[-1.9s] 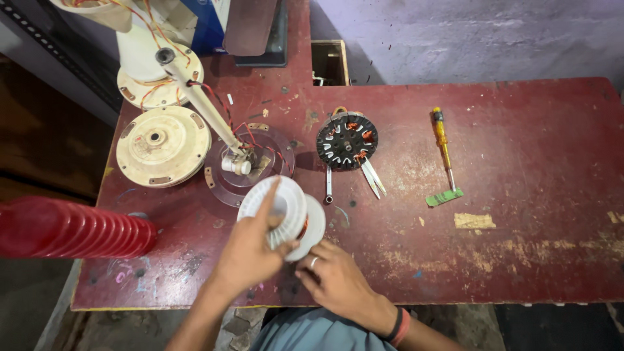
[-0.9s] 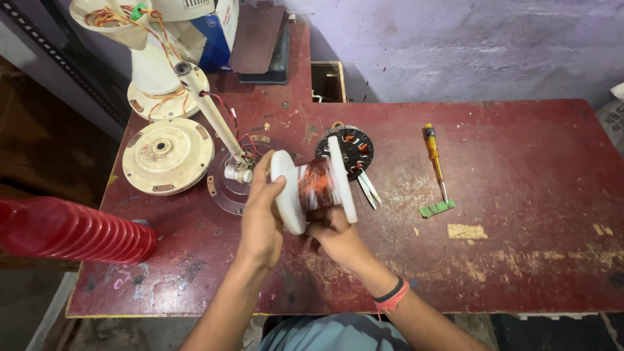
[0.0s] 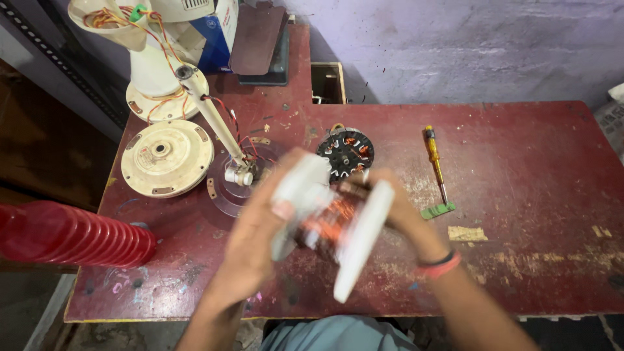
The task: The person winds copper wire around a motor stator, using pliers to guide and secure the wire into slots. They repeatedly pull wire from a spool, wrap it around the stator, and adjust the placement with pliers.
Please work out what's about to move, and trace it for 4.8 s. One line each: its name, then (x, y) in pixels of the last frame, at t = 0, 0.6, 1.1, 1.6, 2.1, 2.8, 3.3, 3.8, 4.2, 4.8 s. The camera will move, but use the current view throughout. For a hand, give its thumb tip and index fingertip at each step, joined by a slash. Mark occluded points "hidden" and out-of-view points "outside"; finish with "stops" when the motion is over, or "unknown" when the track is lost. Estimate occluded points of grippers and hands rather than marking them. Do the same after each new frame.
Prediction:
white plastic spool of copper wire: (331, 224) (288, 248) (274, 254) (288, 261) stops
thin copper wire strand: hidden hidden hidden (360, 176) (365, 181) (362, 177) (351, 164) (336, 194) (357, 185) (355, 182)
left hand: (285, 202)/(290, 157) (318, 248)/(318, 210) (324, 269)/(307, 220) (329, 143)/(323, 116) (338, 150)/(337, 130) (340, 139)/(341, 137) (341, 147)/(337, 141) (345, 159)/(354, 143) (343, 157)/(350, 145) (343, 150)/(339, 144)
right hand: (337, 196)/(331, 180) (343, 202)/(338, 200) (330, 210)/(329, 196) (379, 201)/(379, 195) (387, 199)/(386, 197) (384, 202)/(384, 200) (361, 169)/(358, 175) (360, 155)/(357, 155) (380, 163)/(379, 163) (362, 177)/(361, 178)

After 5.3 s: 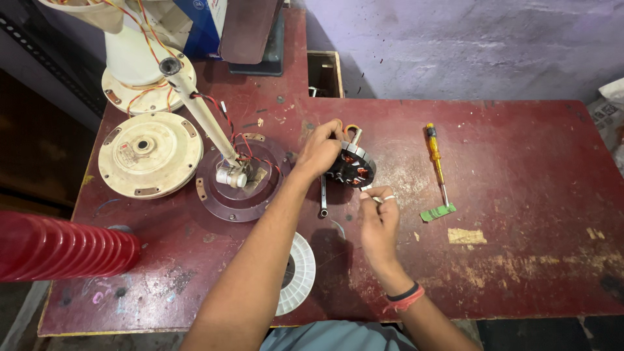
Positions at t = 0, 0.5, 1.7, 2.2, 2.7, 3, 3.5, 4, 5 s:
black round motor stator: (351, 166) (352, 165) (348, 158) stops
thin copper wire strand: (359, 192) (366, 185) (351, 172) (342, 154) (344, 149) (344, 162) (346, 217) (341, 169) (350, 215)
left hand: (337, 146)/(337, 144) (341, 151)/(340, 146) (345, 140)/(344, 135) (342, 139)/(339, 127) (345, 137)/(344, 126) (343, 136)/(342, 127) stops
right hand: (364, 196)/(365, 196) (380, 181)/(373, 184) (370, 177)/(352, 183) (352, 142)/(343, 148) (347, 148)/(352, 150) (347, 165)/(348, 168) (355, 247)/(347, 248) (359, 158)/(346, 162) (355, 257)/(343, 256)

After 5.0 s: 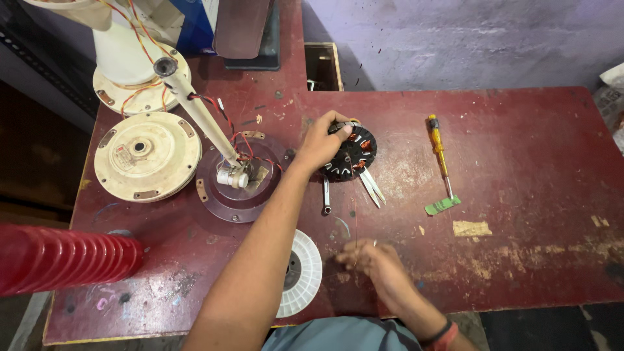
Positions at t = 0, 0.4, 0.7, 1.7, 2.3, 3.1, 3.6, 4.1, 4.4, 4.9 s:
thin copper wire strand: (355, 210) (351, 182) (350, 166) (373, 163) (354, 194) (352, 143) (345, 140) (348, 147) (353, 184) (350, 208)
right hand: (361, 252)/(349, 250) (352, 177)/(346, 179) (352, 160)/(347, 162) (386, 158)/(381, 158) (356, 211)/(349, 212) (364, 137)/(353, 143) (355, 131)/(348, 137) (350, 143)/(352, 147) (358, 201)/(357, 208) (372, 249)/(357, 256)

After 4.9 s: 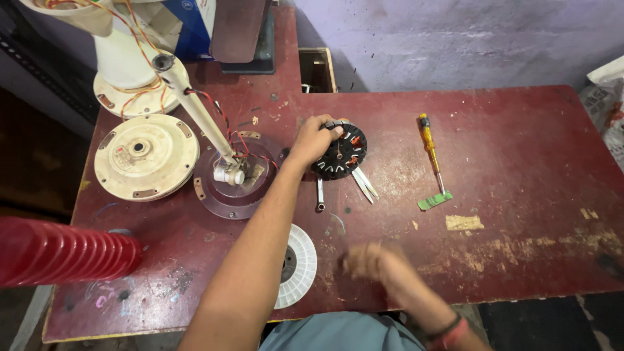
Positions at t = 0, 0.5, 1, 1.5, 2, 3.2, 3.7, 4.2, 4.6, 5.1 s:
thin copper wire strand: (343, 205) (336, 146) (348, 189) (341, 199) (333, 189) (356, 137) (366, 163) (343, 187) (349, 171) (335, 147)
left hand: (340, 131)/(336, 131) (337, 130)/(335, 134) (339, 133)/(333, 124) (338, 129)/(339, 131) (333, 125)/(342, 129) (337, 135)/(343, 128) (330, 127)/(343, 129) (324, 121)/(333, 121) (332, 126)/(336, 120) (335, 132)/(336, 116)
right hand: (366, 244)/(351, 252) (340, 137)/(335, 143) (358, 203)/(353, 211) (373, 265)/(367, 274) (329, 177)/(329, 178) (370, 127)/(363, 125) (377, 161)/(370, 160) (352, 212)/(344, 214) (381, 171)/(361, 177) (336, 138)/(333, 145)

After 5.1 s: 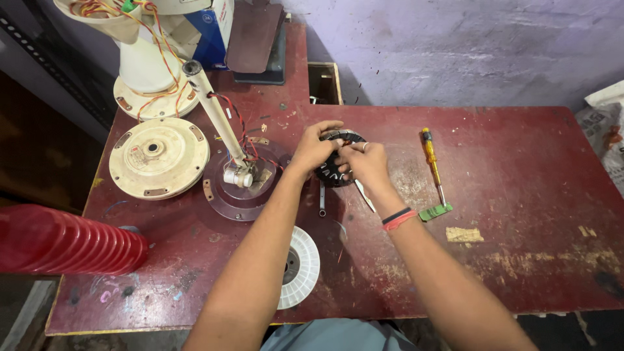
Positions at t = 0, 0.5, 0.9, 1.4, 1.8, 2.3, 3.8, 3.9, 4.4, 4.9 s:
thin copper wire strand: (341, 156) (349, 191) (350, 224) (342, 198) (354, 190) (360, 237) (351, 172) (351, 168) (369, 157) (372, 176)
left hand: (342, 141)/(343, 127) (344, 144)/(343, 130) (344, 144)/(345, 132) (341, 145)/(344, 133) (341, 147)/(343, 133) (342, 146)/(344, 133) (336, 139)/(343, 135) (336, 140)/(343, 134) (337, 140)/(345, 139) (346, 145)/(347, 140)
right hand: (343, 147)/(340, 154) (356, 212)/(352, 219) (371, 307)/(364, 307) (347, 159)/(341, 162) (358, 190)/(357, 192) (385, 330)/(386, 330) (356, 167)/(352, 169) (355, 163)/(352, 164) (378, 143)/(372, 144) (387, 184)/(379, 188)

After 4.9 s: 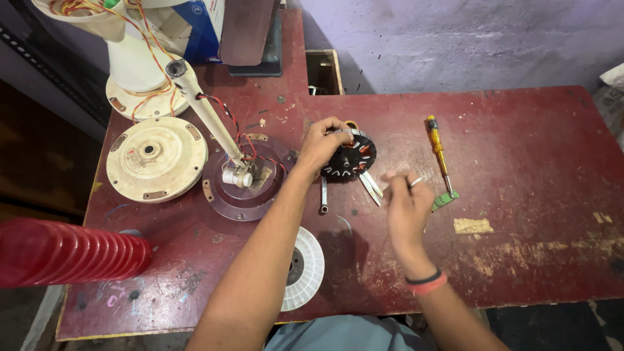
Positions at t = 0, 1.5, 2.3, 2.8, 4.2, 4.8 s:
thin copper wire strand: (375, 169) (349, 158) (383, 199) (341, 155) (343, 172) (356, 157)
left hand: (348, 137)/(348, 132) (345, 136)/(338, 127) (342, 131)/(343, 130) (341, 129)/(345, 134) (340, 132)/(344, 137) (338, 126)/(341, 131)
right hand: (392, 177)/(383, 181) (352, 158)/(351, 166) (438, 273)/(436, 271) (343, 152)/(339, 153) (344, 178)/(348, 177) (355, 153)/(352, 160)

